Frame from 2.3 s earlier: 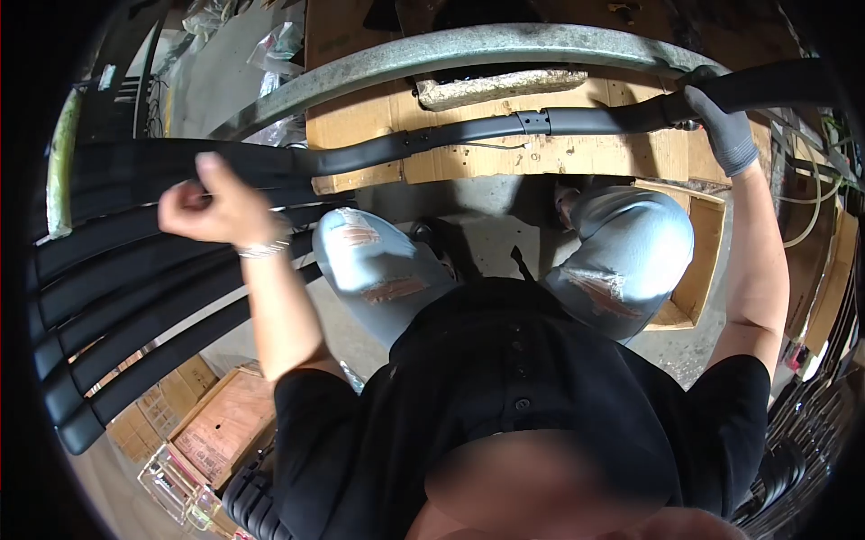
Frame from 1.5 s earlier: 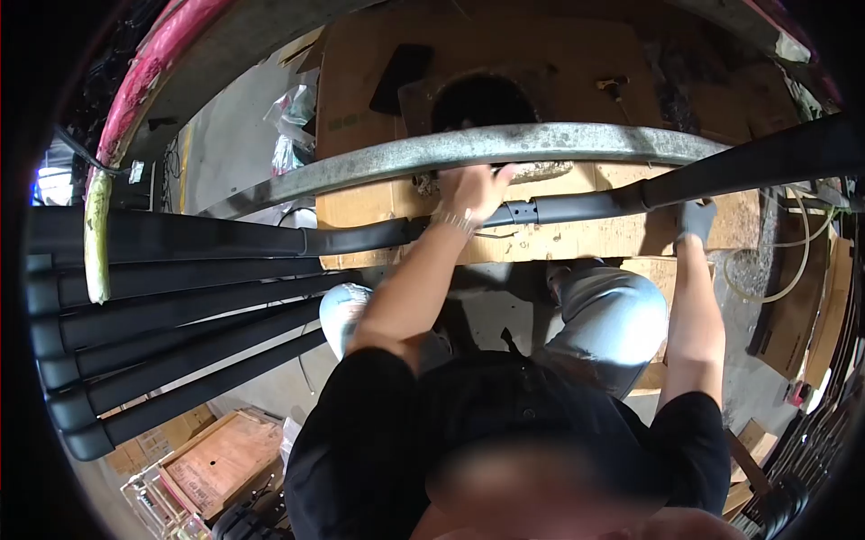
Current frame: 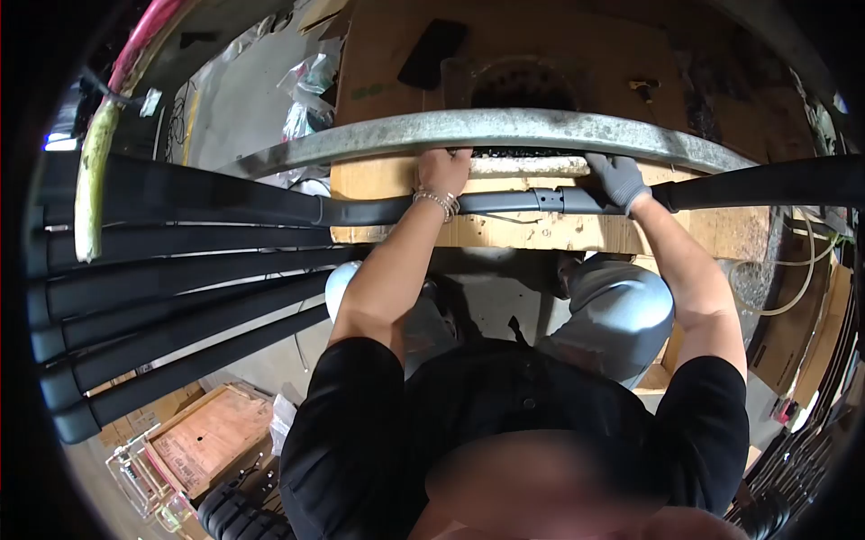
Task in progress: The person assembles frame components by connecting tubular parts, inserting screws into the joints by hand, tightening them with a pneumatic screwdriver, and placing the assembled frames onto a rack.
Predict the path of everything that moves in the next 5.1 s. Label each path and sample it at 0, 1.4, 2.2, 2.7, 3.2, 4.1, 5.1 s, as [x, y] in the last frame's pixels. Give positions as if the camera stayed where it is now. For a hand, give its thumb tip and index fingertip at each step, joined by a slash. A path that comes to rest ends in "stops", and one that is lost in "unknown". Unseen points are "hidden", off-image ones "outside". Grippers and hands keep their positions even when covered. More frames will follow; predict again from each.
orange pneumatic screwdriver: hidden [693, 215] [744, 245] [625, 241] [615, 245] [595, 179] [602, 168]
small black screws: hidden hidden hidden [493, 226] [504, 225] [517, 232] [499, 228]
left hand: [468, 146]/[453, 151] [526, 150]/[519, 139] [496, 159]/[499, 147] [488, 219]/[490, 218] [497, 220]/[500, 219] [516, 234]/[515, 225] [494, 219]/[496, 216]
right hand: [587, 165]/[598, 153] [700, 180]/[705, 186] [745, 274]/[759, 194] [588, 244]/[616, 181] [570, 248]/[586, 210] [554, 199]/[563, 180] [542, 192]/[551, 173]

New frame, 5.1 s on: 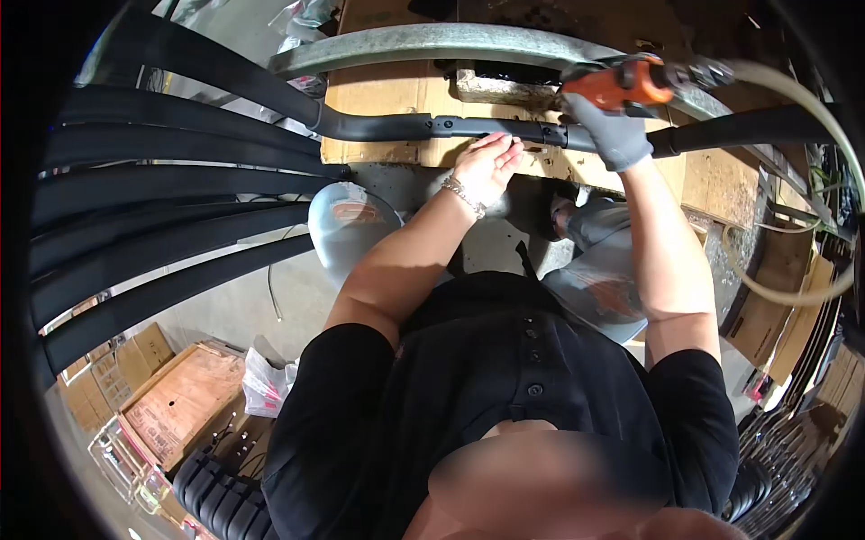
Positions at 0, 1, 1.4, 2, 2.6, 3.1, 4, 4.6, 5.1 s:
black U-shaped tubular frame: [489, 127] [489, 127] [489, 127] [489, 127] [499, 130] [490, 131] [458, 145] hidden [81, 377]
orange pneumatic screwdriver: [624, 85] [654, 130] [636, 101] [617, 90] [765, 223] [702, 168] hidden hidden hidden
small black screws: [508, 144] [571, 142] hidden hidden hidden hidden hidden hidden hidden
left hand: [504, 135]/[505, 133] [563, 140]/[563, 135] [521, 153]/[522, 156] [222, 51]/[195, 65] [227, 36]/[217, 41] [217, 64]/[213, 69] [149, 420]/[149, 418] [180, 338]/[172, 340] [173, 384]/[175, 382]
right hand: [566, 100]/[574, 86] [608, 127]/[618, 113] [590, 110]/[599, 108] [580, 106]/[589, 100] [758, 210]/[753, 198] [671, 169]/[689, 150] unknown

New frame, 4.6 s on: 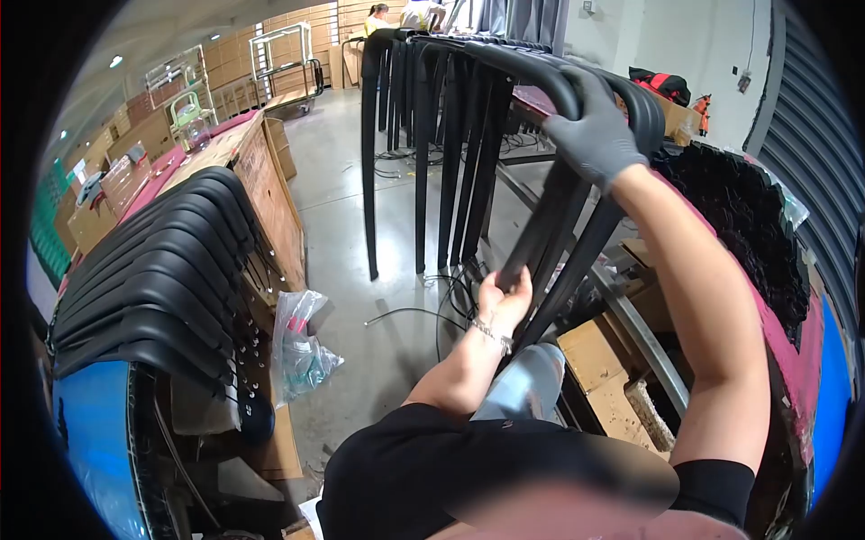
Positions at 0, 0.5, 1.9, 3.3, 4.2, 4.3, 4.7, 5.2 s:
black U-shaped tubular frame: [547, 84] [547, 183] hidden hidden hidden hidden hidden hidden
curved black tube with cable: hidden hidden [509, 325] [703, 258] [678, 304] [678, 304] [671, 320] [671, 326]
short black connector bar with holes: hidden hidden hidden [801, 335] [594, 476] [604, 468] [616, 471] [604, 465]
left hand: [500, 268]/[505, 263] [482, 261]/[488, 264] [516, 297]/[515, 274] [683, 329]/[681, 317] [651, 451]/[645, 454] [648, 436]/[642, 440] [665, 348]/[663, 341] [666, 344]/[663, 341]
right hand: [556, 117]/[564, 70] [535, 112]/[526, 72] [640, 383]/[614, 389] [805, 356]/[808, 362] [675, 477]/[679, 458] [671, 476]/[674, 460] [663, 473]/[669, 463] [650, 464]/[659, 451]

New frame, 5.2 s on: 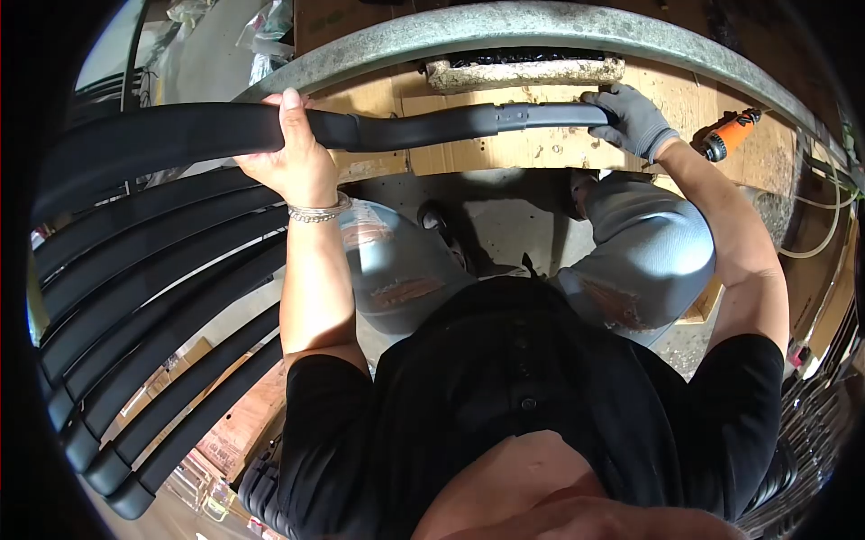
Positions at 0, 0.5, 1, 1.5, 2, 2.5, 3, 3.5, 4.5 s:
orange pneumatic screwdriver: [727, 136] [727, 136] [727, 136] [726, 134] [754, 181] [710, 164] [643, 116] [645, 126] [631, 143]
curved black tube with cable: [216, 131] [209, 132] [172, 141] stops
small black screws: hidden hidden hidden hidden hidden [464, 149] [466, 134] [472, 128] [508, 137]
left hand: [291, 92]/[281, 103] [292, 102]/[266, 116] [510, 60]/[489, 51] [505, 54]/[492, 47] [502, 58]/[489, 51] [455, 132]/[468, 132] [454, 130]/[455, 124] [458, 128]/[457, 118] [496, 126]/[494, 130]
right hand: [600, 130]/[590, 97] [595, 129]/[587, 96] [630, 115]/[635, 89] [723, 119]/[725, 130] [784, 186]/[766, 155] [697, 158]/[683, 62] [596, 125]/[594, 55] [590, 138]/[583, 73] [569, 144]/[595, 82]

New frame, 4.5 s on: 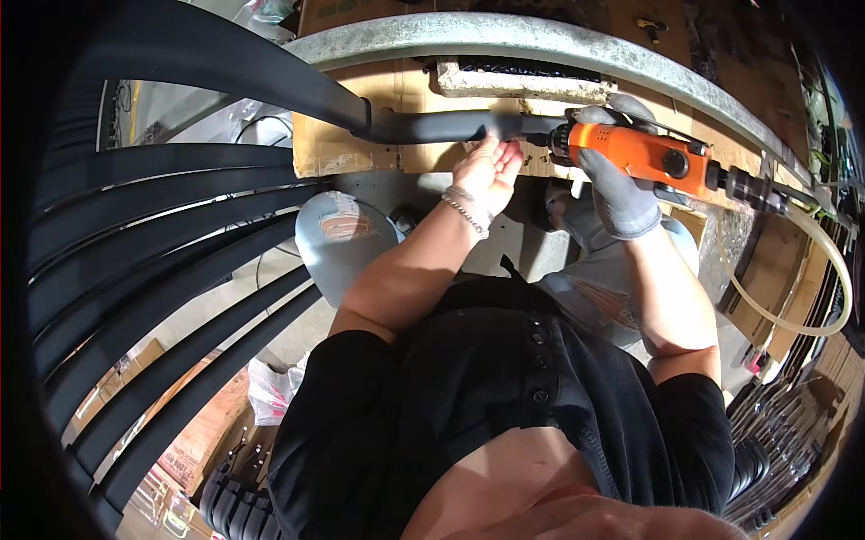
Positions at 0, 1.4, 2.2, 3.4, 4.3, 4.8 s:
orange pneumatic screwdriver: [638, 154] [577, 80] [580, 72] [637, 167] [627, 135] [581, 98]
curved black tube with cable: [230, 57] [230, 57] [230, 57] [230, 57] [230, 57] [305, 52]
small black screws: [506, 143] [459, 145] [453, 155] [474, 148] [509, 131] hidden
left hand: [496, 131]/[493, 135] [456, 133]/[462, 130] [444, 148]/[442, 140] [465, 142]/[463, 138] [492, 128]/[501, 127] [367, 63]/[329, 64]
right hand: [581, 151]/[608, 101] [530, 109]/[541, 94] [527, 104]/[548, 86] [580, 160]/[601, 119] [568, 132]/[599, 93] [527, 126]/[533, 105]

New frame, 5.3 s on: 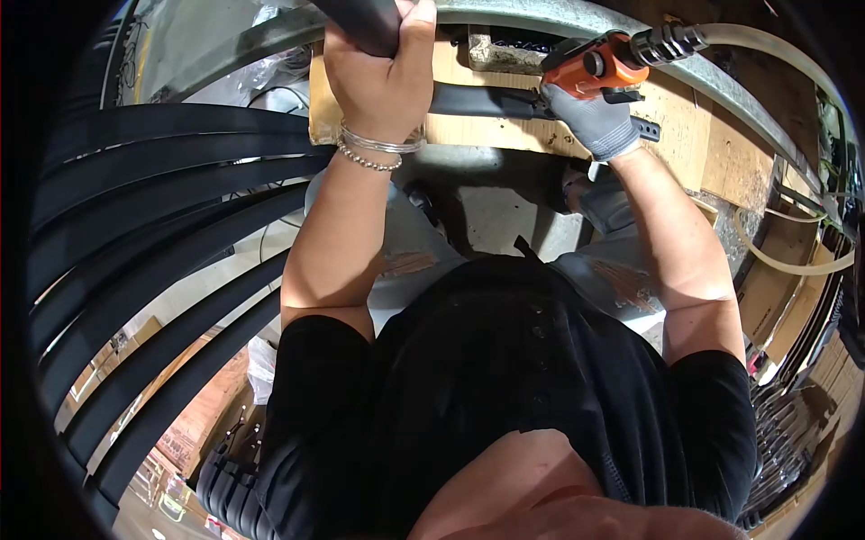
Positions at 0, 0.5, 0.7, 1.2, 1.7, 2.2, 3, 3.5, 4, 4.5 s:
orange pneumatic screwdriver: [597, 67] [595, 66] [741, 107] [718, 156] [713, 141] stops
short black connector bar with holes: [645, 130] [700, 181] [677, 185] [697, 183] [662, 151] [669, 144] [671, 180] [659, 200] [655, 202] [650, 217]
left hand: [439, 3]/[428, 14] outside outside outside outside outside outside outside outside outside
right hand: [540, 95]/[549, 69] [561, 95]/[572, 70] [724, 105]/[743, 82] [728, 160]/[727, 159] unknown

